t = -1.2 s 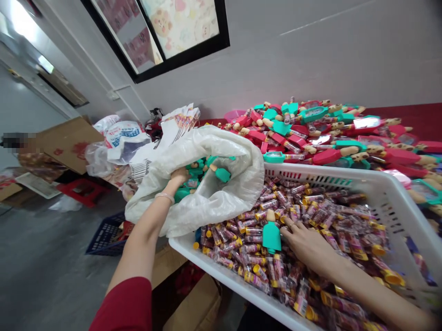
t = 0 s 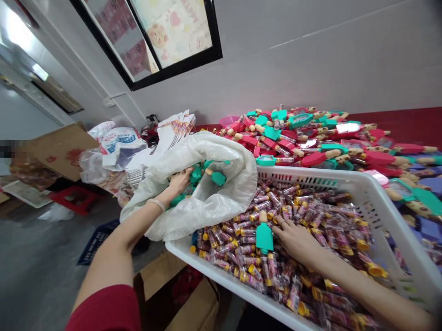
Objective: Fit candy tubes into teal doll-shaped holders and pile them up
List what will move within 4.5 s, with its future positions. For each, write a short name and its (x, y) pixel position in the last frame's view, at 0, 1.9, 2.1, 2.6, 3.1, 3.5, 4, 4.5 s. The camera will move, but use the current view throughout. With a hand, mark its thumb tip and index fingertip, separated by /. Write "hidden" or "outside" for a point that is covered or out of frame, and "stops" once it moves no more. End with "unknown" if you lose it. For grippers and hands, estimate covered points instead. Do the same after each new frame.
teal doll-shaped holder: hidden hidden hidden hidden (240, 173) (274, 187) (277, 202) (293, 210)
teal doll-shaped holder: hidden hidden hidden hidden (221, 198) (232, 200) stops
teal doll-shaped holder: hidden hidden hidden hidden (236, 185) (275, 200) (272, 198) (269, 197)
candy tube with yellow cap: hidden hidden hidden hidden hidden hidden (301, 213) (312, 203)
left hand: (188, 180)/(193, 169) (214, 180)/(214, 171) (214, 175)/(216, 169) unknown
right hand: (287, 237)/(272, 227) (278, 230)/(271, 231) (284, 232)/(274, 229) (285, 234)/(274, 229) (293, 201)/(287, 204) (300, 200)/(299, 202) (290, 215)/(287, 210) (315, 194)/(320, 202)

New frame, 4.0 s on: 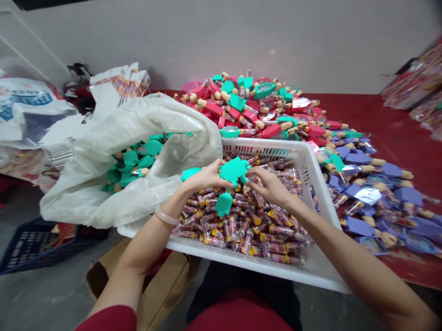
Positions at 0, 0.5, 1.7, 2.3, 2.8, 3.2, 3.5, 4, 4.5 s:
teal doll-shaped holder: (233, 170) (245, 178) (261, 200) (256, 186) (252, 180) (287, 92) (308, 114) stops
teal doll-shaped holder: (191, 174) (191, 174) (191, 174) (191, 174) (191, 174) (195, 172) (199, 166) (223, 180) (229, 182)
candy tube with yellow cap: (254, 178) (263, 170) (282, 183) (273, 169) (269, 171) (289, 113) stops
candy tube with yellow cap: hidden hidden hidden hidden hidden hidden (259, 180) (244, 194) (244, 195)
left hand: (234, 187)/(229, 169) (248, 181)/(241, 178) (266, 195)/(263, 203) (262, 181)/(258, 197) (257, 186)/(251, 184) (206, 169)/(202, 164) (206, 161)/(204, 160) (224, 160)/(221, 166) (228, 165)/(224, 170)
right hand: (246, 182)/(244, 178) (267, 162)/(270, 168) (293, 144)/(304, 170) (280, 142)/(282, 159) (267, 153)/(270, 165) (272, 140)/(272, 143) (256, 180)/(263, 183) (235, 197)/(236, 189) (235, 196)/(239, 195)

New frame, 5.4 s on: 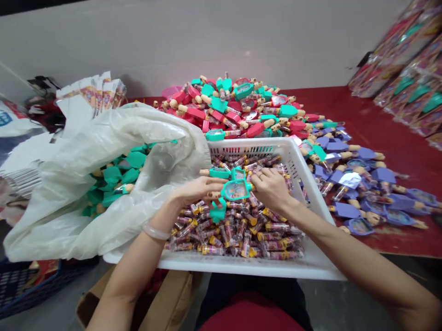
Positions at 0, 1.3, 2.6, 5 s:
teal doll-shaped holder: (235, 190) (254, 249) (259, 106) hidden
teal doll-shaped holder: (218, 212) (218, 212) (218, 215) (219, 182)
candy tube with yellow cap: (254, 187) (269, 241) hidden hidden
left hand: (227, 187)/(232, 189) (260, 272)/(245, 265) (231, 206)/(221, 204) (211, 163)/(206, 171)
right hand: (255, 182)/(254, 184) (270, 229)/(268, 236) (240, 194)/(246, 196) (226, 193)/(231, 190)

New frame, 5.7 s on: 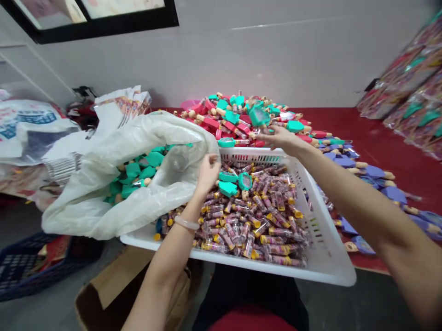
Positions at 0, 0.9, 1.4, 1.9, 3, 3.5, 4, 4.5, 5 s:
teal doll-shaped holder: (259, 115) (262, 123) stops
teal doll-shaped holder: (227, 188) (230, 176) (232, 169) (237, 184) (240, 210) hidden hidden hidden (222, 173)
teal doll-shaped holder: (228, 177) (223, 172) (223, 162) (226, 175) (238, 196) (245, 205) (248, 211) (237, 194) (244, 170)
candy tube with yellow cap: (266, 129) (259, 135) stops
candy tube with yellow cap: hidden (274, 184) (296, 184) (257, 180) (254, 206) (259, 212) (256, 206) (253, 200) (263, 172)
left hand: (218, 164)/(216, 157) (229, 185)/(228, 169) (234, 163)/(235, 171) (234, 180)/(231, 185) (248, 204)/(243, 202) (250, 214)/(245, 208) (249, 221)/(247, 203) (245, 204)/(240, 196) (231, 174)/(230, 173)
right hand: (254, 142)/(260, 139) (271, 181)/(273, 185) (299, 183)/(302, 184) (255, 183)/(258, 179) (254, 210)/(254, 207) (255, 219)/(256, 218) unknown

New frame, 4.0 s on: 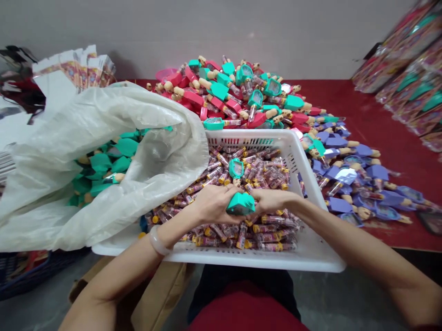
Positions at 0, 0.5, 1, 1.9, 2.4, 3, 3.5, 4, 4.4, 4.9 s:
teal doll-shaped holder: hidden hidden (208, 164) (218, 176) (220, 170) (235, 194) (244, 205) (240, 197) (231, 184) (231, 190)
teal doll-shaped holder: (240, 204) (227, 187) (235, 158) hidden hidden hidden hidden hidden hidden hidden
candy tube with yellow cap: (249, 196) (246, 192) (256, 160) hidden hidden hidden hidden hidden hidden hidden
candy tube with yellow cap: hidden hidden hidden (236, 180) (250, 170) (247, 178) (246, 182) (249, 182) (251, 177) (244, 186)
left hand: (242, 216)/(239, 195) (237, 198)/(231, 188) (219, 166)/(218, 163) (226, 176)/(227, 174) (230, 180)/(222, 172) (244, 209)/(236, 179) (250, 219)/(245, 185) (245, 213)/(246, 184) (242, 199)/(234, 180) (242, 201)/(233, 199)

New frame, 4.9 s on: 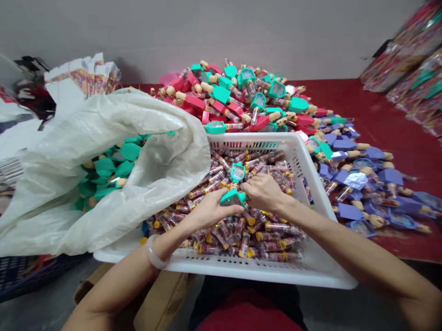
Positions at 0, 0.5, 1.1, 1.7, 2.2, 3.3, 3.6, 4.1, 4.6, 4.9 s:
teal doll-shaped holder: (233, 198) (232, 212) (238, 204) (233, 203) (239, 89) (236, 97) stops
teal doll-shaped holder: (238, 172) (238, 172) (238, 172) (238, 172) (238, 172) (232, 185) (232, 193) (232, 195) (238, 212) (243, 226)
candy tube with yellow cap: (247, 192) (250, 203) (252, 204) (248, 203) (238, 114) (227, 113) stops
candy tube with yellow cap: hidden hidden hidden hidden hidden (253, 187) (257, 197) (262, 187) (262, 217) (262, 227)
left hand: (244, 209)/(235, 205) (244, 210)/(238, 219) (234, 212)/(232, 204) (224, 205)/(236, 195) (219, 171)/(214, 157) (236, 193)/(227, 176) (233, 192)/(236, 188) (237, 209)/(234, 183) (245, 232)/(243, 202) (245, 242)/(249, 213)
right hand: (246, 192)/(246, 193) (247, 196)/(247, 199) (242, 212)/(247, 209) (242, 209)/(245, 208) (241, 134)/(248, 126) (255, 195)/(255, 190) (255, 203)/(250, 200) (260, 194)/(262, 192) (256, 220)/(260, 220) (259, 231)/(259, 228)

